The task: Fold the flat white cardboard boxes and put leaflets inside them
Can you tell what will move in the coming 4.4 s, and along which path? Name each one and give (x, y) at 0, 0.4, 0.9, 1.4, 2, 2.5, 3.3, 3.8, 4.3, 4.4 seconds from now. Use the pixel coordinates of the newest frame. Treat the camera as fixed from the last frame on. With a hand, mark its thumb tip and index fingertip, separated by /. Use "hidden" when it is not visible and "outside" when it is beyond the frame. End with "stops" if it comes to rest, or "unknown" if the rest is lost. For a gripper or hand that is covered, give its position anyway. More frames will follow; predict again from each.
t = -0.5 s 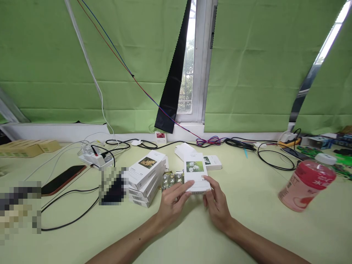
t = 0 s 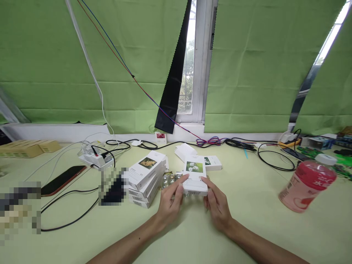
white box with green flower picture: (195, 176) (195, 176) (198, 175) (202, 178) (201, 181) (200, 182) (198, 185) (200, 190) stops
left hand: (181, 186)/(188, 176) (184, 185)/(188, 176) (188, 188)/(184, 172) (194, 196)/(189, 179) (194, 198)/(188, 178) (192, 195)/(187, 177) (192, 194)/(190, 178) (190, 193)/(194, 180) stops
right hand: (209, 191)/(200, 180) (208, 190)/(199, 180) (212, 188)/(210, 172) (214, 183)/(212, 171) (211, 186)/(208, 174) (209, 188)/(209, 176) (205, 195)/(207, 180) (200, 208)/(196, 183) unknown

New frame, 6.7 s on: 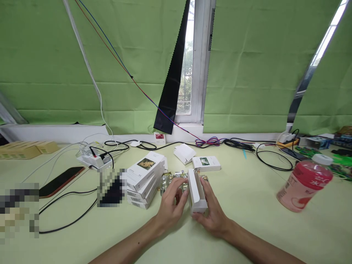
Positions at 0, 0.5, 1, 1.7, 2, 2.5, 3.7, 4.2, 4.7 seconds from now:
left hand: (185, 191)/(190, 181) (185, 191)/(190, 181) (185, 191)/(189, 181) (185, 194)/(190, 179) (185, 197)/(189, 177) (184, 200)/(190, 178) (181, 201)/(191, 182) (189, 201)/(186, 175) (184, 193)/(184, 173)
right hand: (192, 215)/(200, 179) (193, 215)/(200, 179) (192, 216)/(199, 179) (189, 217)/(198, 180) (192, 220)/(201, 181) (197, 211)/(203, 178) (196, 213)/(205, 177) (197, 207)/(206, 175) (204, 194)/(207, 178)

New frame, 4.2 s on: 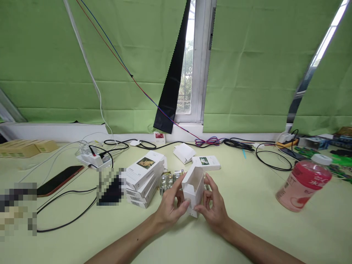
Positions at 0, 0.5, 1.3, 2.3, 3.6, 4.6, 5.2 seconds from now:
white box with green flower picture: (193, 191) (192, 194) (196, 201) (196, 202) (194, 208) (191, 197) (191, 197)
left hand: (188, 200)/(186, 174) (184, 192)/(184, 172) (184, 193)/(191, 178) (183, 194)/(189, 182) (185, 194)/(189, 186) (187, 191)/(187, 183) (188, 197)/(190, 189)
right hand: (196, 206)/(206, 174) (204, 194)/(206, 178) (207, 188)/(206, 178) (208, 188)/(205, 181) (205, 189)/(201, 190) (205, 190)/(203, 184) (206, 190)/(204, 185)

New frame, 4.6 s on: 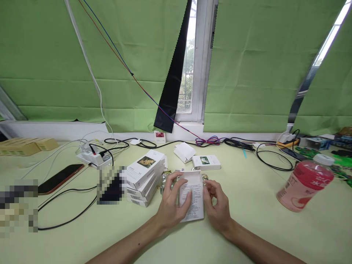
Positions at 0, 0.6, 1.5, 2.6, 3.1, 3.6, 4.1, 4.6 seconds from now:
white box with green flower picture: (192, 197) (191, 197) (180, 193) stops
plain white cardboard insert: hidden hidden (165, 163) (166, 165) (165, 165) (166, 161) (178, 154) (193, 153)
left hand: (187, 191)/(188, 182) (189, 196)/(191, 188) (210, 245)/(199, 249) (206, 241)/(200, 245) (206, 241)/(200, 245) (208, 241)/(199, 242) (205, 235)/(196, 240) (204, 224)/(205, 229)
right hand: (206, 190)/(204, 184) (207, 189)/(205, 185) (181, 156)/(180, 155) (167, 169)/(163, 164) (164, 169)/(162, 166) (171, 160)/(166, 158) (189, 150)/(182, 150) (207, 158)/(201, 151)

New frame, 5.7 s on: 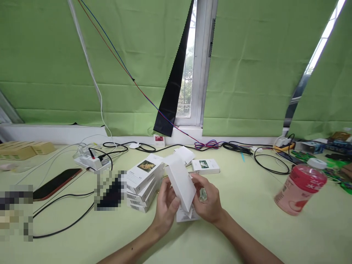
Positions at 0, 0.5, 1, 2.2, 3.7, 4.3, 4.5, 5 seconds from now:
plain white cardboard insert: (181, 183) (180, 185) (181, 187) (189, 191) (196, 187) stops
left hand: (178, 199)/(179, 180) (185, 207)/(177, 180) (191, 208)/(177, 182) (197, 212)/(187, 186) (196, 208)/(185, 185) stops
right hand: (193, 190)/(191, 176) (191, 194)/(188, 177) (188, 194)/(190, 175) (202, 208)/(202, 173) (195, 212)/(199, 176) (194, 208)/(199, 176) stops

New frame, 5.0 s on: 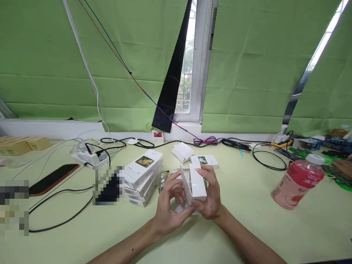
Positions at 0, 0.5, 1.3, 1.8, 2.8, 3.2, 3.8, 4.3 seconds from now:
right hand: (192, 202)/(197, 171) (193, 203)/(197, 172) (192, 204)/(195, 173) (191, 204)/(194, 173) (191, 205)/(194, 173) (190, 204)/(193, 172) (189, 206)/(193, 172) (192, 209)/(196, 171)

